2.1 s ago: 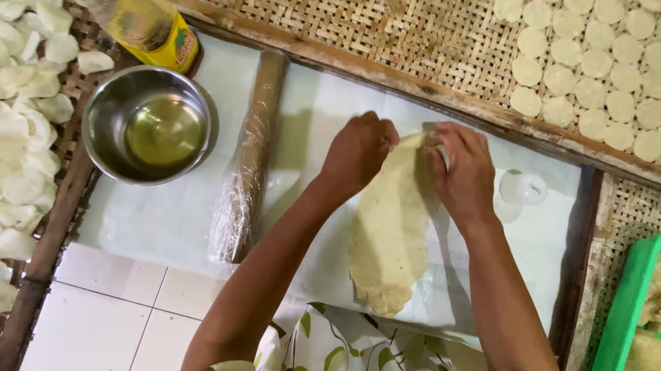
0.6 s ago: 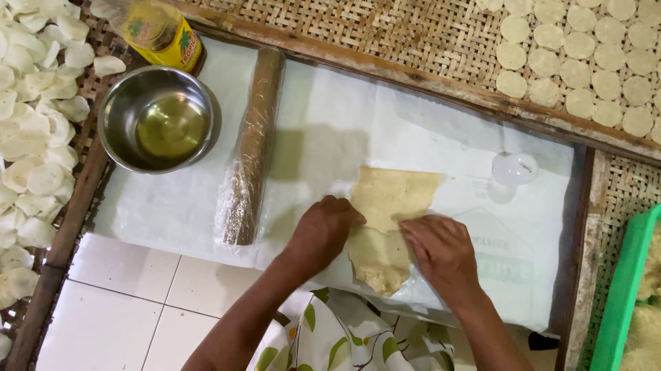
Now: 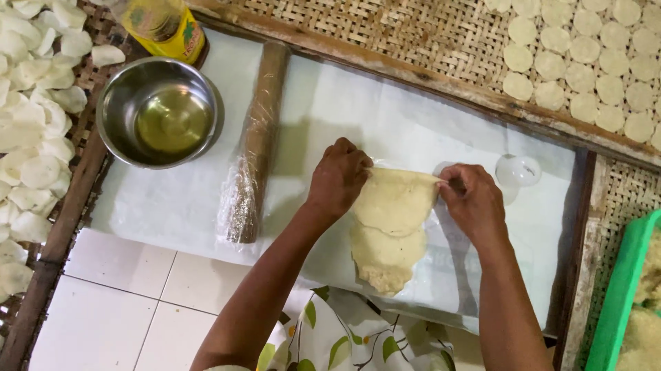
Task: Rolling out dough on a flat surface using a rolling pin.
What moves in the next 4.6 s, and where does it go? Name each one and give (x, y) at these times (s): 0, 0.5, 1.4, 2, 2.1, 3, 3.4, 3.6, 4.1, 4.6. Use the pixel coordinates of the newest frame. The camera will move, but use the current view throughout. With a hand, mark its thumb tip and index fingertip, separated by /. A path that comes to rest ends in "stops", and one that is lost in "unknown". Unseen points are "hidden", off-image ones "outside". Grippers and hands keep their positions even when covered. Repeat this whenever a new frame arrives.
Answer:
flat sheet of pale dough: (390, 227) (394, 230) (378, 222) (377, 221) (377, 221) (381, 221) (383, 213) (380, 213) (381, 207) (378, 206)
left hand: (366, 173)/(366, 167) (384, 178)/(387, 165) (356, 171)/(351, 167) (369, 177)/(377, 161) (365, 168)/(366, 154) (354, 175)/(352, 174) (356, 171)/(353, 173) (360, 167)/(357, 167) (361, 168)/(362, 167) (368, 169)/(368, 165)
right hand: (440, 185)/(446, 179) (411, 177)/(409, 171) (410, 257)/(406, 240) (371, 297)/(374, 268) (384, 289)/(383, 261) (412, 205)/(416, 190) (330, 276)/(354, 244) (351, 270)/(358, 257) (374, 266)/(376, 251) (365, 266)/(367, 256)

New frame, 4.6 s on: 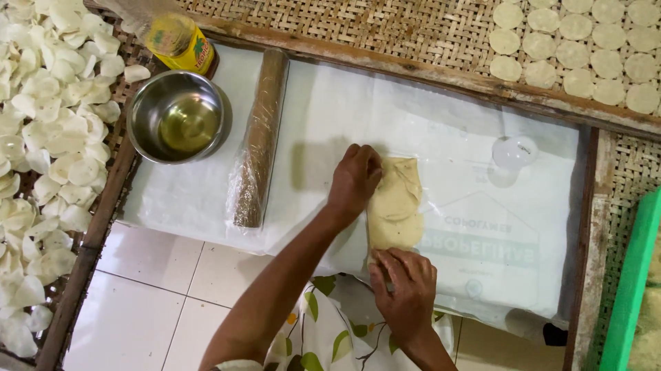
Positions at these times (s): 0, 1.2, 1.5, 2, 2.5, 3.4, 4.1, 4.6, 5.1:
plastic-wrapped wooden rolling pin: (261, 138) (261, 138) (261, 138) (261, 138) (261, 138) (265, 141) (322, 191) (401, 175) (398, 146)
small translucent white plastic cup: (513, 153) (513, 153) (513, 153) (513, 153) (513, 153) (491, 140) (562, 142) stops
left hand: (377, 172)/(376, 168) (418, 177)/(419, 183) (414, 180)/(417, 181) (408, 183)/(405, 183) (394, 148)/(409, 147) (294, 158)/(266, 115) (318, 212)/(333, 170) (389, 182)/(372, 159) (362, 133)/(390, 79)
right hand: (375, 263)/(377, 253) (416, 240)/(423, 230) (424, 238)/(427, 233) (384, 239)/(390, 234) (400, 212)/(400, 205) (479, 161)/(476, 145) (403, 203)/(389, 150) (421, 200)/(431, 161) (434, 135)/(429, 121)

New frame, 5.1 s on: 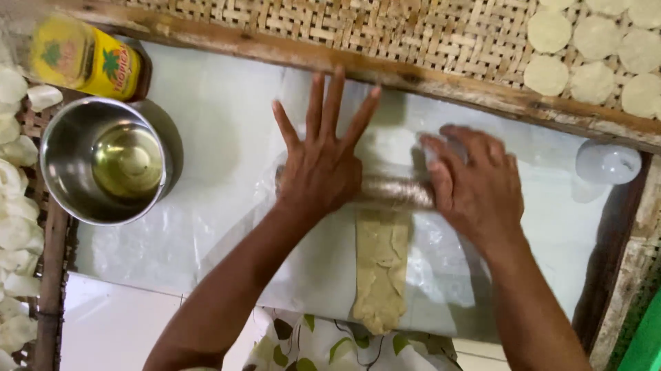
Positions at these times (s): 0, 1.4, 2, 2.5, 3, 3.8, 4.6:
plastic-wrapped wooden rolling pin: (387, 192) (364, 277) (368, 216) (366, 278) (365, 241) (379, 161) (381, 179)
left hand: (340, 159)/(374, 88) (353, 270)/(348, 229) (325, 159)/(358, 105) (350, 281)/(340, 236) (357, 258)/(343, 213) (329, 102)/(367, 33) (354, 153)/(361, 96)
right hand: (436, 165)/(429, 138) (396, 293)/(415, 244) (409, 171)/(412, 127) (390, 291)/(406, 249) (392, 266)/(412, 224) (422, 118)/(437, 58) (421, 170)/(436, 112)

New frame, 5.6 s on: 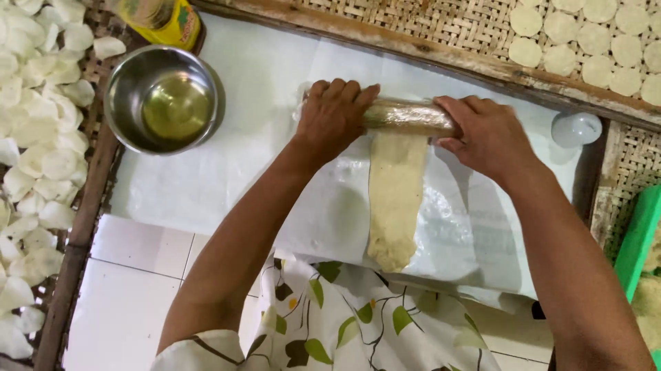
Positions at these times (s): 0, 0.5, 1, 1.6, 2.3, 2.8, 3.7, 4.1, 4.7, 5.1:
plastic-wrapped wooden rolling pin: (403, 116) (379, 228) (381, 168) (384, 209) (383, 138) (382, 200) (393, 112) (395, 146) (374, 221) (405, 168)
left hand: (360, 130)/(373, 91) (368, 249)/(355, 200) (347, 145)/(370, 97) (357, 207)/(346, 167) (348, 89)/(371, 42) (349, 210)/(342, 177) (354, 68)/(376, 15) (372, 136)/(359, 93) (348, 246)/(361, 200) (360, 181)/(375, 148)
right hand: (442, 144)/(438, 101) (414, 249)/(418, 214) (426, 143)/(424, 117) (418, 214)/(430, 176) (418, 108)/(426, 74) (412, 215)/(426, 178) (438, 81)/(446, 45) (421, 146)/(439, 105) (400, 255)/(403, 205) (430, 192)/(430, 152)

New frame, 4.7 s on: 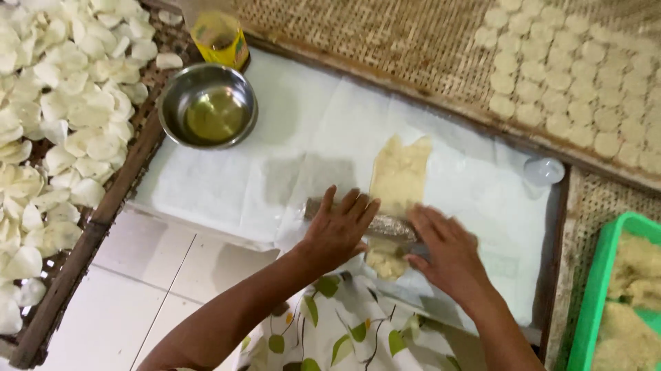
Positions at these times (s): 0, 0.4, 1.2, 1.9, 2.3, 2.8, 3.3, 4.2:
plastic-wrapped wooden rolling pin: (386, 226) (414, 182) (408, 126) (401, 183) (401, 141) (409, 152) (397, 160) (405, 125)
left hand: (360, 250)/(378, 202) (375, 191)/(391, 161) (373, 101)/(403, 62) (377, 169)/(365, 165) (360, 123)/(389, 85) (385, 146)/(388, 114) (388, 156)/(380, 120) (398, 110)/(413, 88)
right hand: (408, 260)/(412, 213) (434, 205)/(435, 169) (432, 106)/(441, 82) (437, 173)/(441, 179) (443, 118)/(448, 96) (437, 152)/(449, 123) (423, 174)/(439, 147) (429, 122)/(441, 89)

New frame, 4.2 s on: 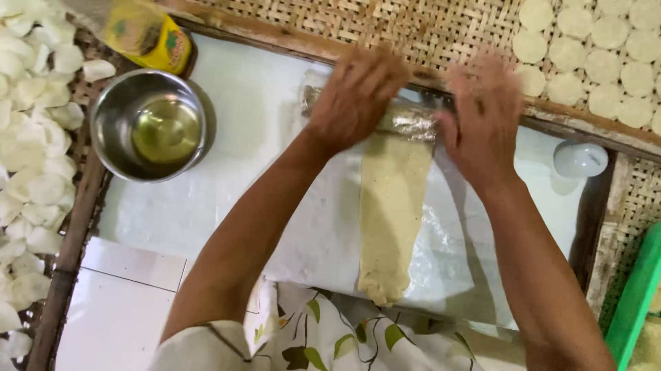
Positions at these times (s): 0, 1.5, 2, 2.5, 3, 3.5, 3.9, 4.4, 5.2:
plastic-wrapped wooden rolling pin: (403, 121) (375, 190) (386, 229) (378, 187) (390, 141) (392, 223) (398, 175) (398, 136) (411, 129)
left hand: (392, 100)/(412, 68) (340, 175)/(338, 170) (353, 242)/(354, 216) (351, 170)/(351, 161) (368, 128)/(376, 93) (361, 249)/(364, 210) (382, 163)/(384, 115) (377, 128)/(410, 60) (373, 78)/(418, 27)
right hand: (437, 111)/(454, 66) (426, 161)/(419, 139) (410, 253)/(418, 217) (422, 182)/(427, 180) (443, 96)/(447, 109) (408, 256)/(425, 216) (425, 162)/(439, 123) (429, 118)/(448, 70) (454, 78)/(471, 37)

